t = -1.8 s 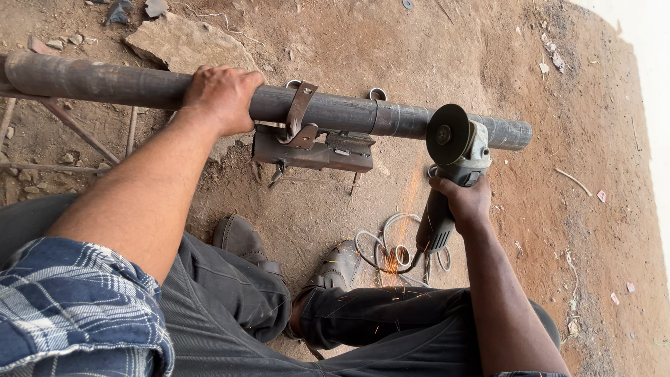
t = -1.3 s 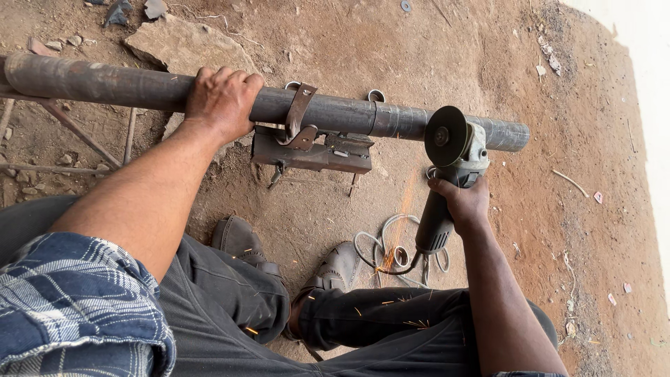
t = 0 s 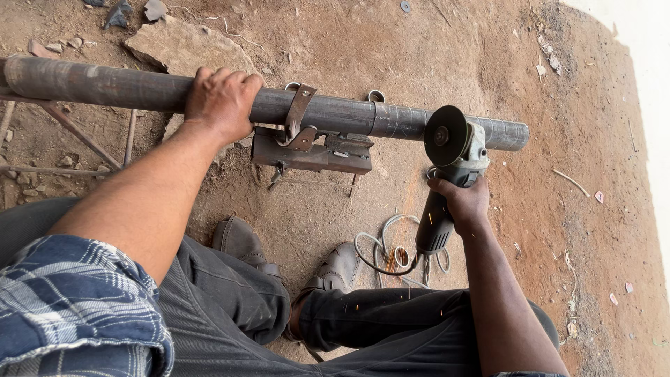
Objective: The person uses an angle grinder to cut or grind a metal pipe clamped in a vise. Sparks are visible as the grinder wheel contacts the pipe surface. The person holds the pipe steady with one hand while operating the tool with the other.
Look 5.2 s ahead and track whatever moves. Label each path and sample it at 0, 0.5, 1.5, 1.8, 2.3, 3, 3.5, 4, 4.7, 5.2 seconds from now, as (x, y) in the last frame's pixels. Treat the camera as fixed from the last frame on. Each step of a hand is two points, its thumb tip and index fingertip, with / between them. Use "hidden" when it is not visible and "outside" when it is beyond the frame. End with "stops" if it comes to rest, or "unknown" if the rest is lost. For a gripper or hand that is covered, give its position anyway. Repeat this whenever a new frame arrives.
angle grinder: (451, 177) (451, 177) (451, 176) (452, 175) (457, 176) (467, 175) (471, 179) (470, 179) (458, 179) (447, 184)
long gray metal pipe: (267, 106) (267, 106) (266, 107) (267, 107) (264, 106) (270, 111) (270, 112) (276, 115) (286, 116) (290, 114)
left hand: (236, 116)/(252, 88) (232, 114)/(251, 87) (239, 112)/(254, 84) (239, 113)/(256, 85) (237, 114)/(255, 84) (240, 135)/(246, 104) (221, 133)/(235, 88) (225, 136)/(239, 95) (227, 135)/(241, 98) (235, 136)/(251, 97)
right hand: (432, 186)/(442, 177) (432, 186)/(443, 177) (433, 186)/(443, 177) (433, 183)/(443, 176) (440, 181)/(452, 167) (447, 177)/(463, 170) (454, 179)/(462, 177) (449, 180)/(464, 178) (438, 181)/(448, 177) (427, 189)/(434, 180)

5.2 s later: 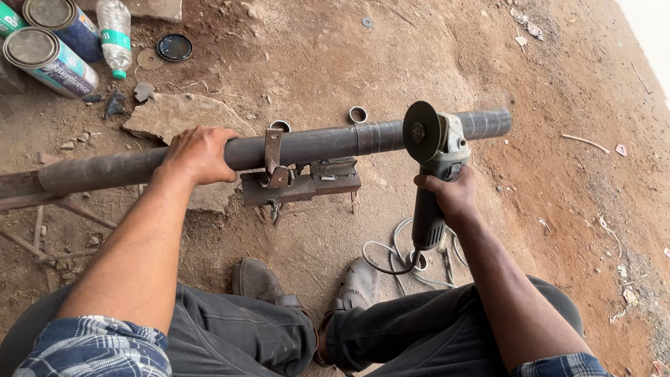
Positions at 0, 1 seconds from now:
left hand: (230, 181)/(237, 143) (209, 180)/(220, 143)
right hand: (418, 183)/(425, 172) (428, 183)/(443, 169)

